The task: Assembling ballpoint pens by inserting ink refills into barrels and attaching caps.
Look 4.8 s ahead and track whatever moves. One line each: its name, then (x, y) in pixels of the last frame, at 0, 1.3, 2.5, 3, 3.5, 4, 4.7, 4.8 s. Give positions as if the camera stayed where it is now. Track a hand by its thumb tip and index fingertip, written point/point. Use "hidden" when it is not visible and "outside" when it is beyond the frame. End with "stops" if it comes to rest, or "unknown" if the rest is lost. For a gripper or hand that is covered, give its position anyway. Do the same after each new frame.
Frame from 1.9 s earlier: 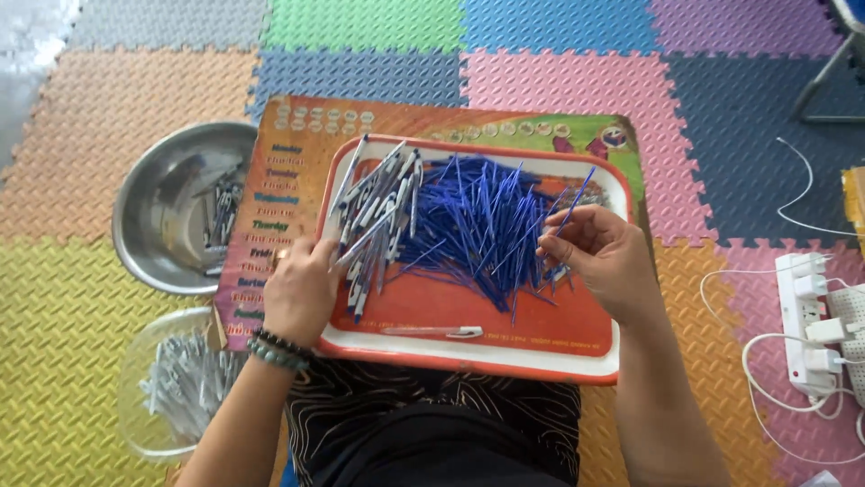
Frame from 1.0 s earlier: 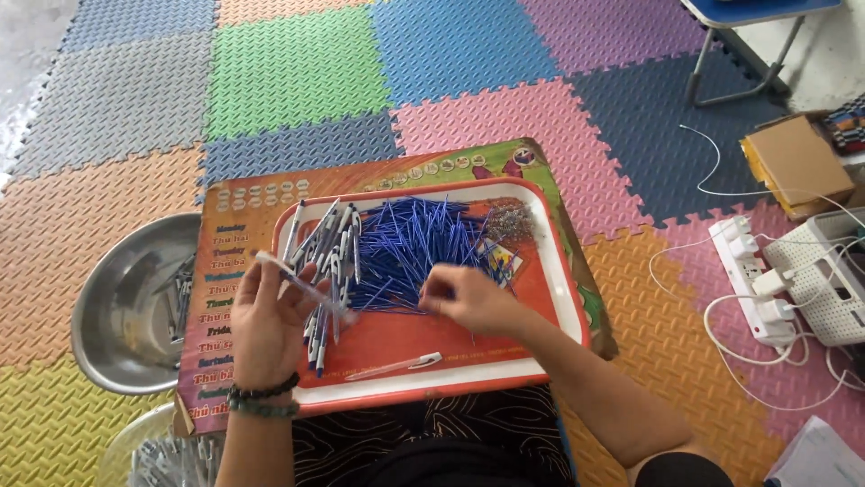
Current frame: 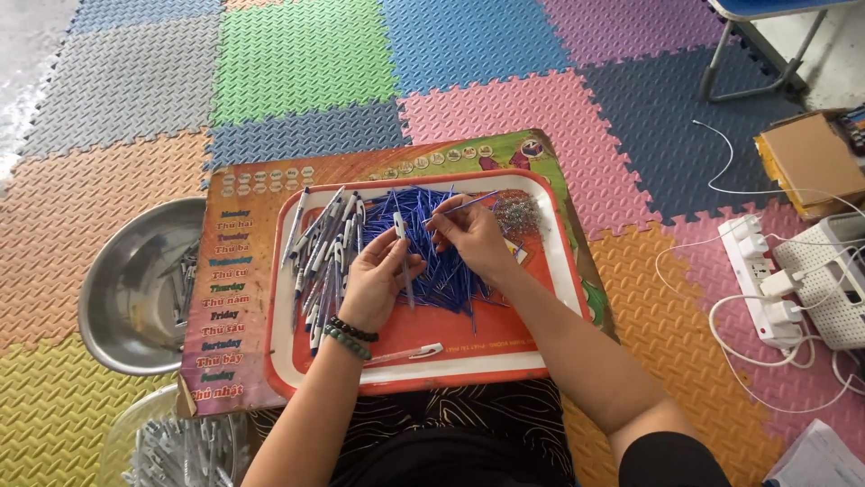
clear pen barrel with white clip: (404, 257) (409, 251) (413, 256) (411, 255) (409, 255) (411, 253) (430, 271) (433, 273)
blue ink refill: (462, 206) (443, 218) (444, 228) (446, 228) (456, 217) (450, 223) (473, 208) (479, 205)
left hand: (399, 243)/(400, 229) (400, 247)/(400, 220) (407, 251)/(400, 226) (406, 254)/(400, 226) (404, 252)/(398, 226) (406, 251)/(402, 223) (427, 270)/(428, 243) (429, 275)/(433, 245)
right hand: (434, 215)/(437, 211) (409, 235)/(413, 229) (412, 240)/(414, 235) (409, 239)/(413, 235) (418, 230)/(423, 222) (412, 237)/(418, 232) (436, 212)/(438, 223) (445, 204)/(441, 210)

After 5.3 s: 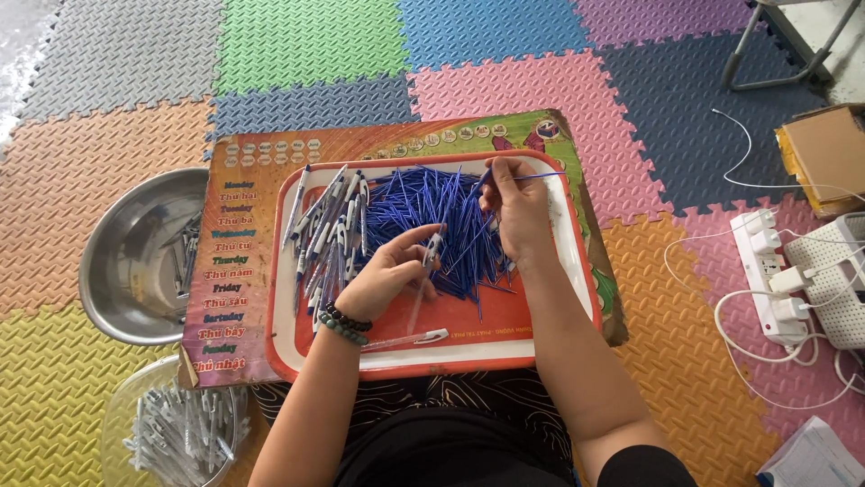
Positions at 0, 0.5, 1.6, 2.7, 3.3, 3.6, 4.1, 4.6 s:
clear pen barrel with white clip: (424, 279) (419, 269) (391, 253) (402, 320) stops
blue ink refill: (527, 177) hidden (461, 206) (549, 161) (544, 153) (528, 155) (462, 190) (455, 193)
clear pen barrel with white clip and dark tip: (295, 204) (295, 204) (295, 204) (295, 204) (308, 190) (336, 166) (403, 228) (416, 240)
left hand: (422, 272)/(437, 225) (412, 261)/(420, 211) (399, 235)/(411, 226) (329, 234)/(334, 226) (321, 199)/(305, 195) (337, 170)/(323, 146) (396, 212)/(396, 189) (410, 232)/(408, 200)
right hand: (500, 159)/(489, 167) (432, 215)/(446, 195) (473, 183)/(466, 196) (542, 162)/(543, 171) (526, 162)/(527, 169) (502, 168)/(507, 170) (436, 202)/(444, 201) (427, 210)/(432, 207)

